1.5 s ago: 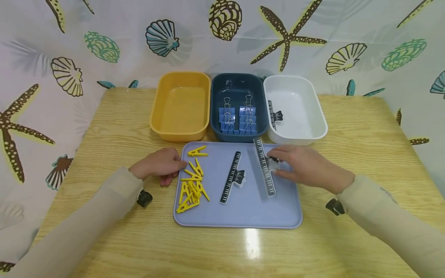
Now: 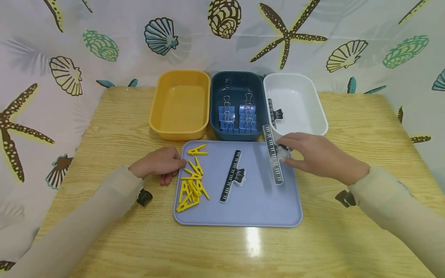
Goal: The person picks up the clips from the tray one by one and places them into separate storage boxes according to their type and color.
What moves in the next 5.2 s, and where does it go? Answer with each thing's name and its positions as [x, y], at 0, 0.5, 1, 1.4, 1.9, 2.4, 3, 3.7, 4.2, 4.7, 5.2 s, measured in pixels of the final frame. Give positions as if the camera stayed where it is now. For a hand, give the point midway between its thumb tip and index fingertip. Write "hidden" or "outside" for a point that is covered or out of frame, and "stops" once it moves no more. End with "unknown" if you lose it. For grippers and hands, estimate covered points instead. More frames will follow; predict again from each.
black piano-key clip: [275, 154] [278, 150] [280, 146] [281, 142] [285, 138] [287, 134] [291, 130] [293, 122] [294, 116] [292, 113] [294, 110]
right hand: [278, 152] [281, 148] [283, 145] [284, 142] [287, 139] [290, 135] [294, 131] [296, 124] [297, 119] [295, 115] [296, 113]

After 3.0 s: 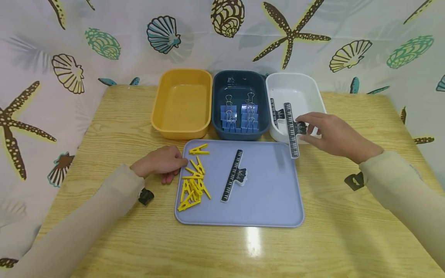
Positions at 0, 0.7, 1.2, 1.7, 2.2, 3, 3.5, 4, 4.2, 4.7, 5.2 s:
black piano-key clip: [293, 130] [296, 122] [296, 116] [295, 113] [296, 110] [296, 112] [295, 115] [293, 116] [291, 117] [288, 117] [287, 117]
right hand: [296, 131] [299, 124] [299, 119] [297, 115] [298, 113] [298, 114] [298, 118] [295, 118] [294, 119] [291, 119] [289, 118]

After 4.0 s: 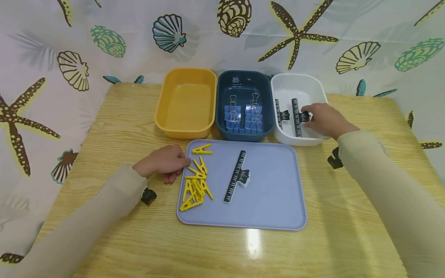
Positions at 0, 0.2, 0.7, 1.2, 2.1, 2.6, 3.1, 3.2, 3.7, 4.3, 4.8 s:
right hand: [300, 120] [299, 120] [296, 120] [294, 119] [293, 118] [296, 117] [297, 118] [298, 118] [298, 121] [296, 125] [293, 126]

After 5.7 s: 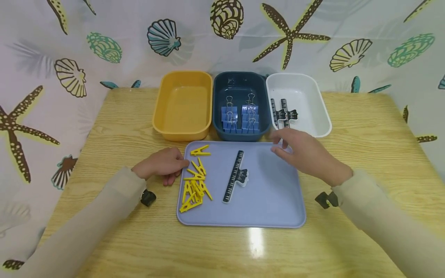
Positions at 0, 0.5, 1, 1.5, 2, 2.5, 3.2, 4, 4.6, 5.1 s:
black piano-key clip: [236, 176] [236, 176] [236, 176] [236, 176] [235, 177] [236, 178] [237, 178] [242, 179] [247, 178] [249, 177]
right hand: [270, 146] [255, 169] [247, 175] [243, 174] [241, 175] [241, 177] [244, 177] [248, 176] [253, 174] [254, 174]

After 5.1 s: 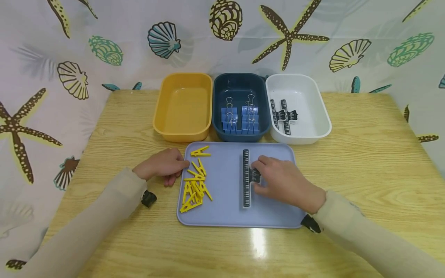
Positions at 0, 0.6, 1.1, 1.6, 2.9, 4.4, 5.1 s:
black piano-key clip: [249, 178] [252, 176] [257, 174] [263, 171] [277, 154] [292, 139] [298, 133]
right hand: [254, 174] [258, 172] [262, 170] [267, 167] [281, 151] [296, 138] [302, 133]

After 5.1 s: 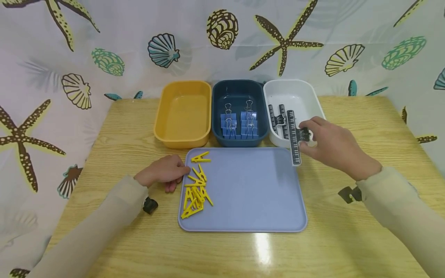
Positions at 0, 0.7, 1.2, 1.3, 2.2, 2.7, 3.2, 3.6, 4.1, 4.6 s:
black piano-key clip: [296, 137] [298, 132] [301, 127] [301, 127] [307, 120] [308, 116] [309, 113] [308, 114] [307, 116] [304, 117]
right hand: [299, 136] [301, 131] [304, 127] [304, 127] [310, 121] [311, 118] [312, 117] [311, 116] [310, 117] [307, 117]

